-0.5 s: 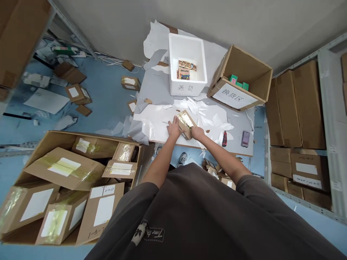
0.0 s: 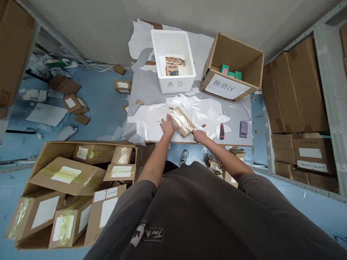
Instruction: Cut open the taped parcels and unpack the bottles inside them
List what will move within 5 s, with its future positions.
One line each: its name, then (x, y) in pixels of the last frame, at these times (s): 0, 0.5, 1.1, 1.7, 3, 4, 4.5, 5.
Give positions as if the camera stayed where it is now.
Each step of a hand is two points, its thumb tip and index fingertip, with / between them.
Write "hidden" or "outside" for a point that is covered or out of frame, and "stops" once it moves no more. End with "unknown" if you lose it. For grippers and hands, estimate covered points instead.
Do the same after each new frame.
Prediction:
small taped cardboard parcel: (182, 121) (180, 121) (178, 125) (177, 125) (178, 126) (178, 126) (172, 122) (170, 122)
yellow and black utility knife: hidden (201, 138) (196, 132) (200, 137) (199, 131) (196, 133) (187, 117) (185, 116)
left hand: (181, 127)/(171, 114) (179, 134)/(188, 129) (184, 135)/(187, 128) (183, 135)/(187, 127) (186, 126)/(186, 120) (186, 124)/(185, 118) (171, 128)/(167, 121) (167, 130)/(173, 130)
right hand: (196, 137)/(193, 135) (198, 135)/(199, 135) (194, 131)/(195, 134) (194, 132)/(197, 137) (196, 132)/(197, 129) (190, 130)/(195, 132) (178, 112)/(183, 114) unknown

